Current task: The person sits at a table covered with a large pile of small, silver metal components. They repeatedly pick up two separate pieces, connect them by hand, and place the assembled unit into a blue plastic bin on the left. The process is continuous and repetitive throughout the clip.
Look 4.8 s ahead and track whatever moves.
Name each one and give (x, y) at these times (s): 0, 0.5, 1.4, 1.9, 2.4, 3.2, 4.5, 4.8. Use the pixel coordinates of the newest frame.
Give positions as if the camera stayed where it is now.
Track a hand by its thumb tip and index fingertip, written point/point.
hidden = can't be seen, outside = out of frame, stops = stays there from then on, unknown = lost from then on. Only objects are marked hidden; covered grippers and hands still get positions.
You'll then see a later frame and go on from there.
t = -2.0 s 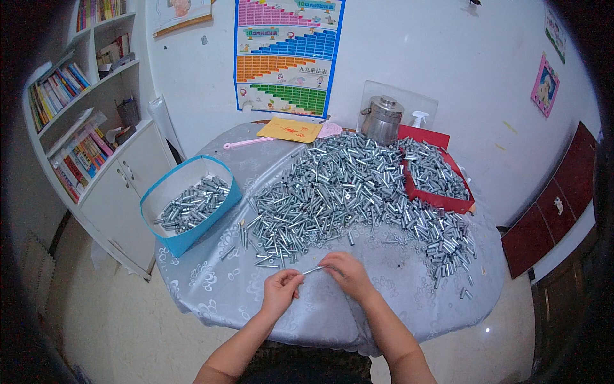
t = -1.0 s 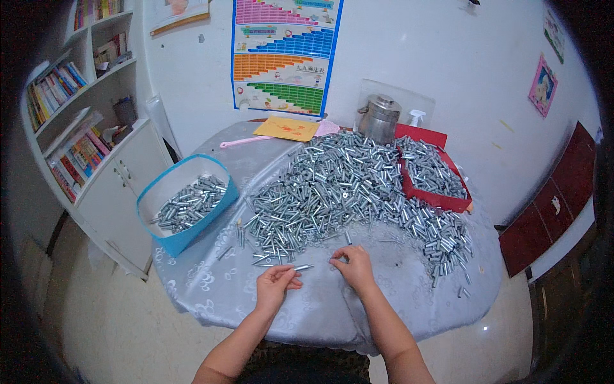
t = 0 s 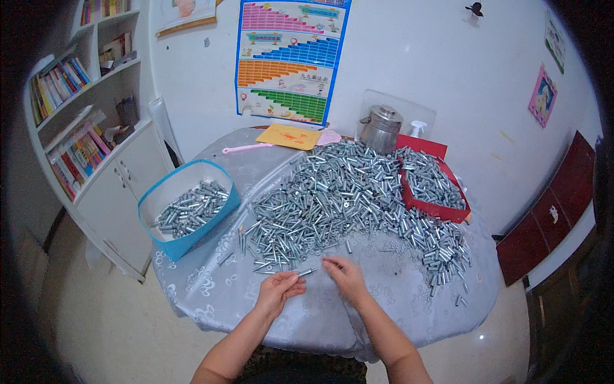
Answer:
small silver nut: hidden hidden hidden hidden (315, 265) (319, 282) (313, 265) (311, 264)
right hand: (325, 267)/(325, 261) (330, 258)/(334, 253) (325, 258)/(327, 254) (318, 258)/(325, 254) (317, 272)/(317, 264) (317, 275)/(319, 274) (326, 264)/(316, 267) (327, 263)/(315, 266)

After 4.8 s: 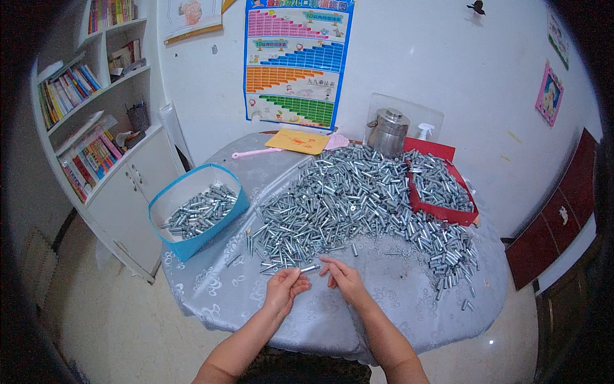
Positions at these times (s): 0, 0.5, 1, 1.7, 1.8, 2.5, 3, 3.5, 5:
silver metal sleeve: (308, 269) (298, 263) (202, 217) hidden hidden hidden hidden hidden hidden
silver metal sleeve: (354, 250) (354, 250) (351, 249) (350, 254) (347, 255) (327, 266) (317, 280) (308, 276) (307, 276)
silver metal bolt: hidden hidden hidden hidden hidden (296, 275) (309, 283) (305, 277) (302, 279)
left hand: (296, 270)/(298, 273) (287, 265)/(288, 267) (208, 219)/(206, 211) (284, 255)/(275, 255) (284, 252)/(277, 254) (307, 274)/(304, 273) (309, 274)/(310, 275) (305, 269)/(309, 273) (300, 267)/(305, 274)
right hand: (333, 266)/(321, 268) (336, 265)/(333, 268) (355, 260)/(356, 256) (351, 261)/(356, 251) (349, 261)/(353, 251) (334, 270)/(332, 263) (318, 284)/(317, 276) (357, 256)/(359, 252) (319, 276)/(320, 270)

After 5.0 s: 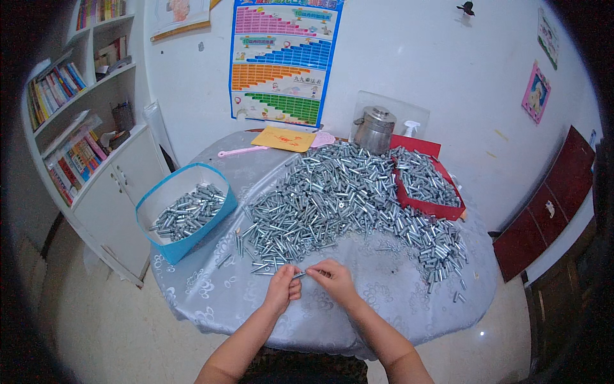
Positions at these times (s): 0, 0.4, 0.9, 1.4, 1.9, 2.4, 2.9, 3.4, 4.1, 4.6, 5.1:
silver metal sleeve: (299, 275) (311, 269) (308, 268) (309, 267) (310, 268) (310, 267) (309, 265) (309, 266) (313, 272) (307, 268) (305, 266)
silver metal bolt: (294, 277) (304, 272) (302, 270) (303, 270) (304, 271) (304, 270) (303, 268) (303, 269) (306, 274) (301, 271) (299, 269)
small silver nut: hidden hidden hidden hidden hidden hidden hidden (323, 252) (322, 268) (317, 263) (314, 263)
left hand: (291, 266)/(297, 273) (303, 272)/(305, 272) (298, 271)/(301, 267) (299, 272)/(303, 270) (300, 272)/(303, 269) (299, 271)/(302, 270) (298, 270)/(301, 270) (297, 269)/(301, 270) (302, 273)/(304, 273) (297, 270)/(299, 272) (294, 270)/(296, 270)
right hand: (311, 274)/(311, 268) (320, 266)/(319, 263) (320, 261)/(319, 258) (335, 254)/(334, 251) (335, 250)/(342, 249) (325, 261)/(324, 257) (324, 253)/(326, 250) (322, 254)/(325, 252) (323, 266)/(325, 268) (332, 255)/(321, 264) (330, 256)/(319, 269)

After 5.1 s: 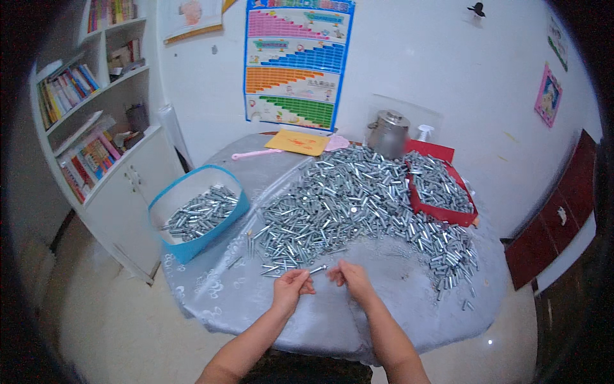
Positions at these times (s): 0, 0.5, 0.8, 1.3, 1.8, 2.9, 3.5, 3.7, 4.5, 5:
silver metal sleeve: (317, 270) (217, 205) hidden hidden hidden hidden hidden hidden hidden hidden
silver metal bolt: hidden hidden hidden hidden (268, 259) (312, 273) (315, 283) (311, 283) stops
silver metal sleeve: hidden hidden hidden hidden hidden (330, 269) (324, 280) (318, 280) stops
left hand: (305, 273)/(307, 273) (218, 212)/(215, 208) (245, 233)/(243, 228) (276, 266)/(273, 263) (276, 259)/(271, 256) (300, 274)/(301, 271) (310, 283)/(314, 287) (307, 283)/(310, 285) (303, 280)/(305, 280) (305, 281)/(306, 282)
right hand: (342, 260)/(330, 273) (352, 255)/(340, 266) (352, 257)/(341, 267) (354, 256)/(348, 260) (390, 233)/(394, 231) (329, 274)/(330, 264) (319, 287)/(319, 277) (323, 284)/(320, 277) (367, 251)/(368, 246) (361, 266)/(362, 259)

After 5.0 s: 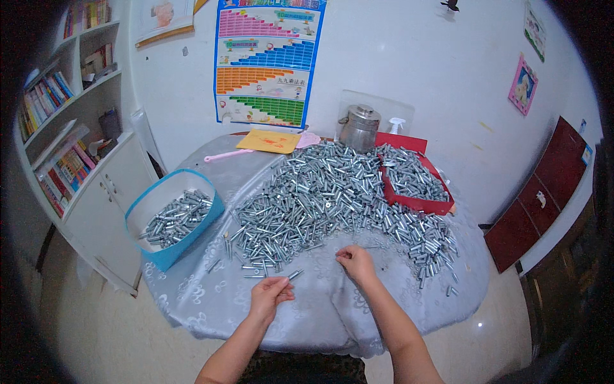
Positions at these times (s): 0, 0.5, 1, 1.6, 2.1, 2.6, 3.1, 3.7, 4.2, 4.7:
right hand: (338, 260)/(338, 254) (307, 269)/(303, 269) (304, 272)/(298, 269) (317, 258)/(319, 255) (313, 258)/(316, 255) (312, 258)/(315, 252) (312, 264)/(312, 261) (304, 273)/(302, 268) (295, 263)/(295, 257) (307, 266)/(309, 259)

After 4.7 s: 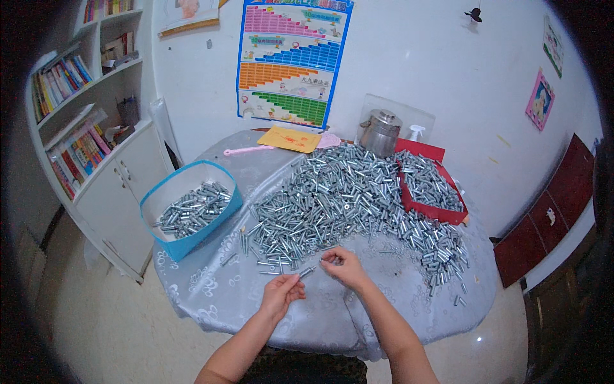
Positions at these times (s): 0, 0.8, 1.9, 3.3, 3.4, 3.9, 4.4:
small silver nut: (321, 261) (321, 274) (313, 269) hidden hidden hidden hidden
left hand: (294, 276)/(297, 279) (300, 280)/(301, 282) (295, 275)/(296, 278) (296, 247)/(293, 245) (307, 240)/(305, 237) (320, 203)/(327, 197) (337, 213)/(339, 208)
right hand: (322, 266)/(324, 259) (323, 269)/(329, 279) (325, 269)/(318, 276) (342, 255)/(342, 251) (345, 254)/(346, 250) (358, 248)/(360, 247) (360, 244)/(361, 243)

